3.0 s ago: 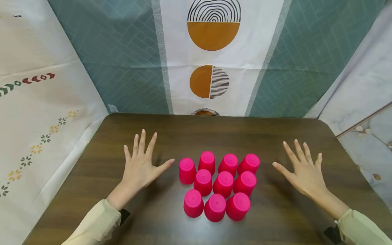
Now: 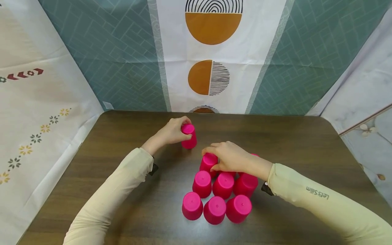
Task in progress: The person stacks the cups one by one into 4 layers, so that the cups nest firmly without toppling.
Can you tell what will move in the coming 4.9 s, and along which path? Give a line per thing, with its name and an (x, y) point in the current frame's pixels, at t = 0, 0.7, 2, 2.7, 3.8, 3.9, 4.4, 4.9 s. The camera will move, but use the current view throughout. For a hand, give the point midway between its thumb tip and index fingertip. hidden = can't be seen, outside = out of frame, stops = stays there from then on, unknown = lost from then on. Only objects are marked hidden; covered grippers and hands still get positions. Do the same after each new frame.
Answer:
pink plastic cup: (209, 163) (207, 161) (207, 135) (202, 137) (205, 134) stops
pink plastic cup: (252, 157) (252, 157) (252, 157) (252, 157) (252, 157) (252, 157) (247, 159) (244, 160)
left hand: (189, 130) (189, 130) (189, 131) (188, 131) (214, 135) (222, 145) (232, 163) (228, 164)
right hand: (205, 164) (204, 161) (208, 130) (202, 134) (229, 139) (233, 140) (249, 153) (246, 157)

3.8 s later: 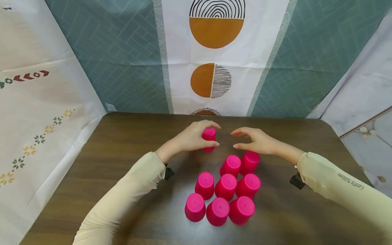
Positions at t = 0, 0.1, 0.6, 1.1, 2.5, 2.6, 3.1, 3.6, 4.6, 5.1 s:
pink plastic cup: (231, 165) (231, 165) (232, 166) (227, 166) (224, 167) (224, 167) (227, 163) (244, 146) (244, 143) (244, 142)
pink plastic cup: (249, 162) (249, 162) (252, 160) (249, 161) (225, 139) (224, 138) (226, 141) stops
left hand: (217, 137) (225, 147) (235, 164) (230, 165) (226, 164) (226, 164) (229, 159) (247, 141) (247, 138) (246, 137)
right hand: (231, 141) (235, 142) (251, 154) (248, 159) (225, 135) (224, 134) (237, 133) (262, 155) (249, 184) (250, 186)

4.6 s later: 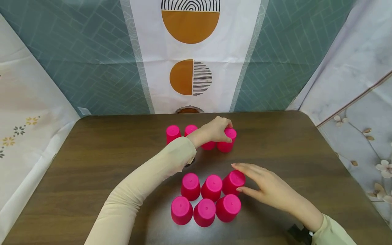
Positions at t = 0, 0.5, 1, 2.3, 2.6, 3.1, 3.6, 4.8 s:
pink plastic cup: (190, 186) (190, 186) (190, 186) (190, 186) (190, 186) (190, 182) (181, 149) (179, 121)
left hand: (230, 135) (229, 134) (227, 132) (206, 161) (191, 181) (189, 180) (176, 145) (178, 114)

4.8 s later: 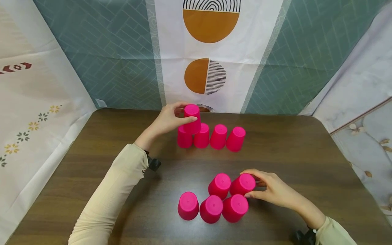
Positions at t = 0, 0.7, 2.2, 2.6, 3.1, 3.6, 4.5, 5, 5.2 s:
pink plastic cup: (243, 184) (245, 180) (214, 118) (214, 118) (213, 119) (213, 119) (219, 112) stops
pink plastic cup: (188, 206) (188, 206) (188, 206) (188, 206) (188, 206) (188, 208) (194, 183) (237, 149) (244, 134)
left hand: (192, 112) (193, 112) (189, 108) (185, 180) (190, 206) (192, 207) (198, 180) (241, 143) (249, 129)
right hand: (242, 186) (244, 179) (213, 115) (213, 115) (211, 116) (211, 115) (236, 136) (241, 196) (240, 208)

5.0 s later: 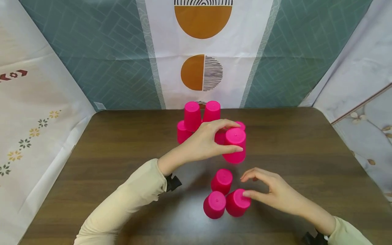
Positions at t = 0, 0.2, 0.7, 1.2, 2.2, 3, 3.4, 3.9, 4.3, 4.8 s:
pink plastic cup: (235, 145) (241, 130) (241, 115) (238, 112) (234, 116) (233, 115) (228, 117) stops
pink plastic cup: (238, 203) (238, 203) (237, 201) (239, 204) (241, 207) (243, 209) (245, 205) (252, 167) (252, 144) (228, 109)
left hand: (238, 139) (246, 124) (243, 110) (242, 108) (236, 110) (237, 107) (236, 116) (213, 171) (221, 204) (217, 204)
right hand: (241, 191) (241, 204) (238, 201) (239, 203) (242, 208) (243, 210) (246, 206) (256, 168) (256, 142) (232, 103)

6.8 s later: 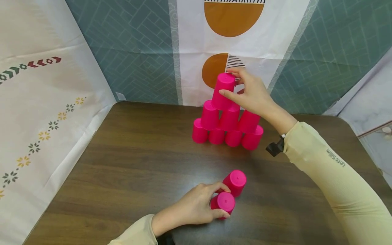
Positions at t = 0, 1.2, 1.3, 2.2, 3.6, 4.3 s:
pink plastic cup: (235, 182) (235, 182) (235, 182) (238, 189) (239, 192) (240, 194)
pink plastic cup: (223, 204) (222, 184) (223, 175) (249, 100) (253, 95) (253, 96)
pink plastic cup: (224, 91) (232, 89) stops
left hand: (228, 206) (227, 184) (228, 174) (257, 91) (256, 86) (259, 87)
right hand: (222, 80) (239, 160) (238, 169) (233, 188) (235, 190) (236, 191)

